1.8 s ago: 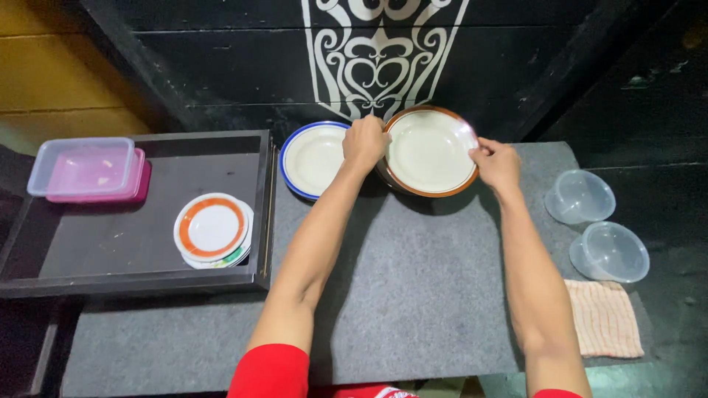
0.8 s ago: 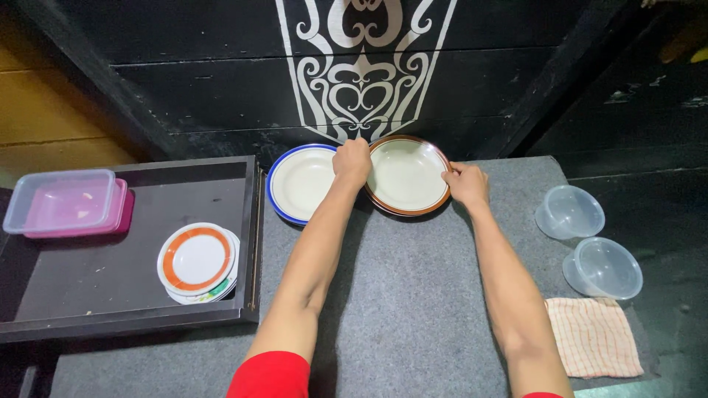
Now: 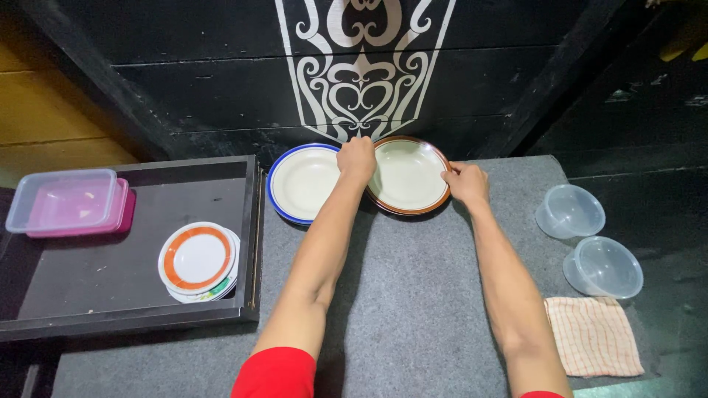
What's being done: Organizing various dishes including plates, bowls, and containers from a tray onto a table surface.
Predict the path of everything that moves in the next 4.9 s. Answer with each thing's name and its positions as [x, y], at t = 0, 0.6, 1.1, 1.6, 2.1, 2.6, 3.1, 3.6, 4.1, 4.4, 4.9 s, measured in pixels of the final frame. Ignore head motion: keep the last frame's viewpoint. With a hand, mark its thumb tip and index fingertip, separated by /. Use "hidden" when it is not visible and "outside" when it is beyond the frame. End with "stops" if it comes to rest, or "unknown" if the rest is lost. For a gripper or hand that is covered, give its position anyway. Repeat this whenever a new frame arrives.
clear rectangular container: [62, 201] [62, 201] [62, 201] [62, 201] [62, 201] [62, 201] [62, 201] [62, 201] [81, 195] [81, 194] [305, 202]
left hand: [362, 155]/[364, 153] [362, 154]/[364, 155] [363, 153]/[365, 154] [365, 152]/[367, 153] [367, 150]/[369, 152] [372, 152]/[374, 152] [348, 145]/[348, 149] [59, 224]/[61, 217] [3, 225]/outside [5, 231]/outside [244, 270]/[240, 247]
right hand: [444, 176]/[449, 167] [443, 174]/[447, 165] [443, 174]/[447, 164] [444, 173]/[448, 163] [447, 172]/[451, 162] [448, 172]/[451, 163] [433, 153]/[440, 139] [206, 195]/[200, 176] [69, 232]/[89, 206] [71, 232]/[86, 211] [354, 226]/[348, 205]

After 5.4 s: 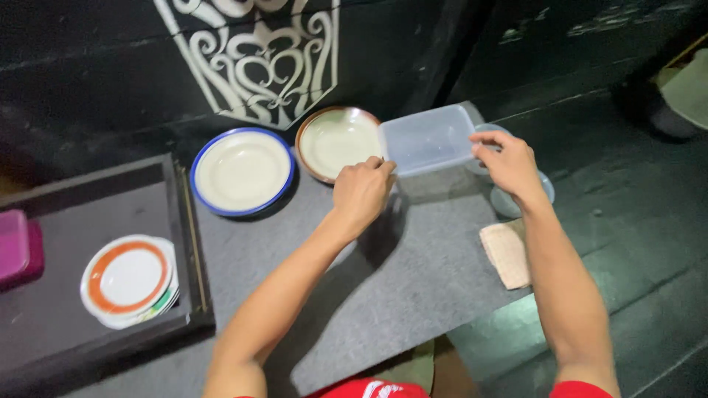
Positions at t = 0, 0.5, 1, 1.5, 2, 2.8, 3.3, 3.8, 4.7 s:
clear rectangular container: [428, 140] [422, 119] [424, 122] [409, 129] stops
pink rectangular container: [16, 249] [16, 249] [16, 249] [16, 249] [16, 249] outside [21, 214] [316, 132] [415, 108]
left hand: [390, 179]/[391, 168] [400, 142]/[400, 139] [407, 145]/[408, 142] [361, 140]/[360, 133] [61, 232]/[57, 221] outside outside [269, 177]/[259, 155] [396, 135]/[384, 118]
right hand: [473, 152]/[472, 139] [466, 114]/[458, 110] [467, 120]/[458, 124] [439, 112]/[439, 101] [179, 190]/[168, 178] [6, 259]/[13, 233] [42, 211]/[36, 194] [366, 132]/[358, 121] [455, 105]/[446, 97]

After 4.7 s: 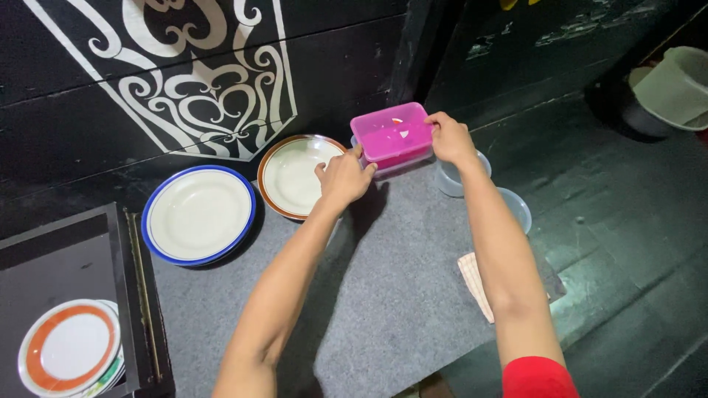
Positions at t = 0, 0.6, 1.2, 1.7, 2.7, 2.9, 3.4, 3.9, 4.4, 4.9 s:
orange-ringed white saucer: [69, 348] [69, 348] [69, 348] [54, 351] [184, 287] [324, 275] [409, 228] [427, 205] [425, 205] [363, 219]
left hand: [373, 168]/[361, 149] [332, 179]/[325, 162] [6, 337]/[1, 326] [0, 379]/[9, 370] [139, 281]/[149, 271] [289, 269]/[295, 260] [377, 227]/[381, 224] [396, 217]/[389, 202] [395, 225]/[393, 211] [321, 249]/[322, 238]
right hand: [435, 130]/[424, 122] [428, 121]/[427, 108] [117, 258]/[105, 250] [63, 308]/[70, 296] [218, 232]/[213, 221] [348, 239]/[346, 229] [438, 235]/[436, 218] [446, 227]/[453, 211] [447, 221]/[450, 206] [401, 208]/[399, 198]

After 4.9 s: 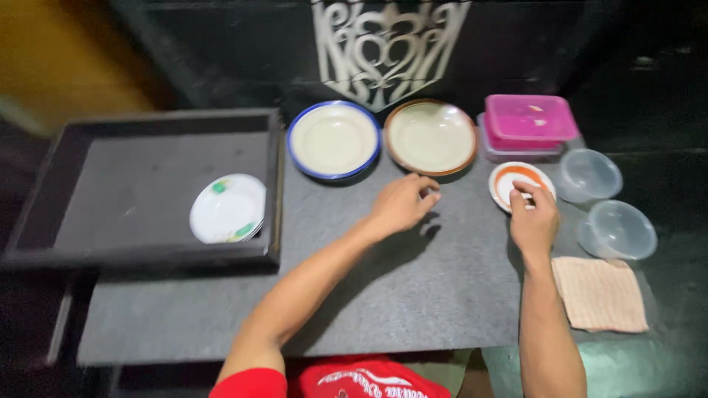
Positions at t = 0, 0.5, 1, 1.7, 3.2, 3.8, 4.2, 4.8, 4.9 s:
white saucer with green flowers: [228, 209] [228, 209] [211, 198] [209, 195] [445, 232] [476, 231] [467, 221] [483, 216] [501, 208]
left hand: [433, 198]/[434, 190] [202, 170]/[203, 163] [174, 200]/[172, 191] [167, 200]/[170, 188] [412, 218]/[415, 206] [447, 208]/[449, 203] [437, 205]/[439, 199] [451, 204]/[453, 195] [468, 204]/[467, 190]
right hand: [514, 192]/[516, 182] [290, 152]/[284, 142] [227, 171]/[223, 163] [221, 158]/[220, 159] [477, 217]/[476, 213] [511, 233]/[512, 224] [500, 230]/[502, 217] [517, 235]/[522, 222] [532, 228]/[544, 214]

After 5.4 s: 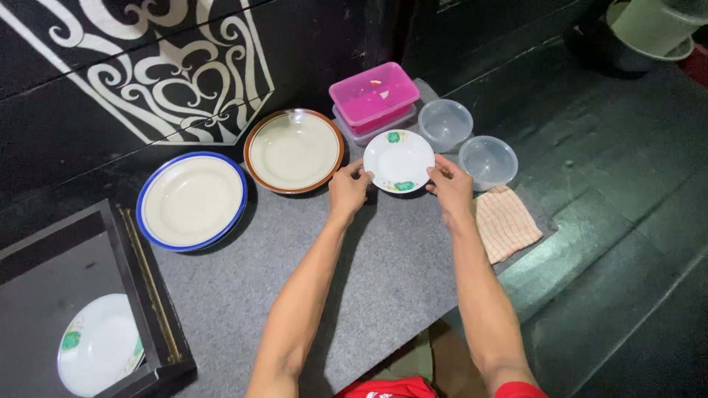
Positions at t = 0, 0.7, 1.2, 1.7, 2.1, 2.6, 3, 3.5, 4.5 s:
white saucer with green flowers: [399, 160] [404, 161] [399, 162] [399, 161] [396, 160] [305, 200] stops
white saucer with green flowers: [101, 344] [101, 344] [101, 344] [101, 344] [101, 344] [101, 344] [101, 344] [87, 332] [26, 291]
left hand: [368, 176]/[362, 165] [375, 172]/[368, 160] [371, 174]/[363, 162] [372, 174]/[363, 162] [363, 177]/[353, 165] [131, 241]/[125, 224] [10, 363]/[8, 350] [24, 372]/[23, 370] outside
right hand: [429, 169]/[436, 157] [431, 172]/[440, 159] [427, 171]/[433, 159] [428, 171]/[434, 159] [424, 173]/[432, 156] [239, 182]/[231, 168] [63, 306]/[51, 289] [84, 288]/[96, 282] [35, 235]/[32, 230]

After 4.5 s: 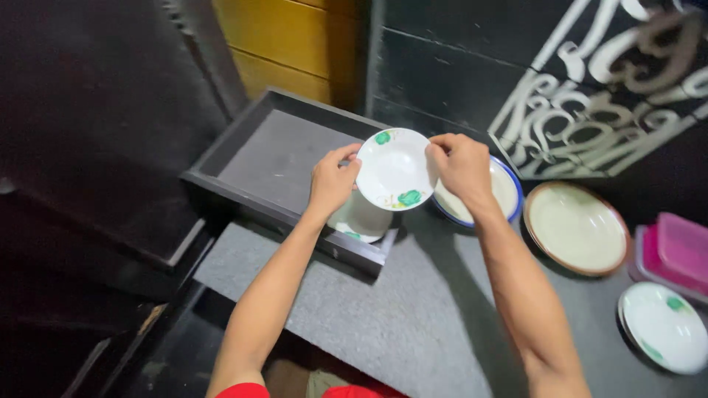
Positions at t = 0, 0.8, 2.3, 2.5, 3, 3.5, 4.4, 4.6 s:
white saucer with green flowers: [396, 169] [664, 394] [701, 362] [701, 363] [697, 362] outside [676, 334] [676, 334]
left hand: [357, 164]/[359, 149] [622, 351]/[630, 338] [664, 329]/[666, 317] [666, 330]/[662, 314] [662, 328]/[661, 317] [675, 328]/[659, 312] [346, 209]/[340, 200] [341, 209]/[337, 203]
right hand: [431, 148]/[430, 144] outside outside outside outside outside [383, 211]/[384, 196] [386, 202]/[383, 193]

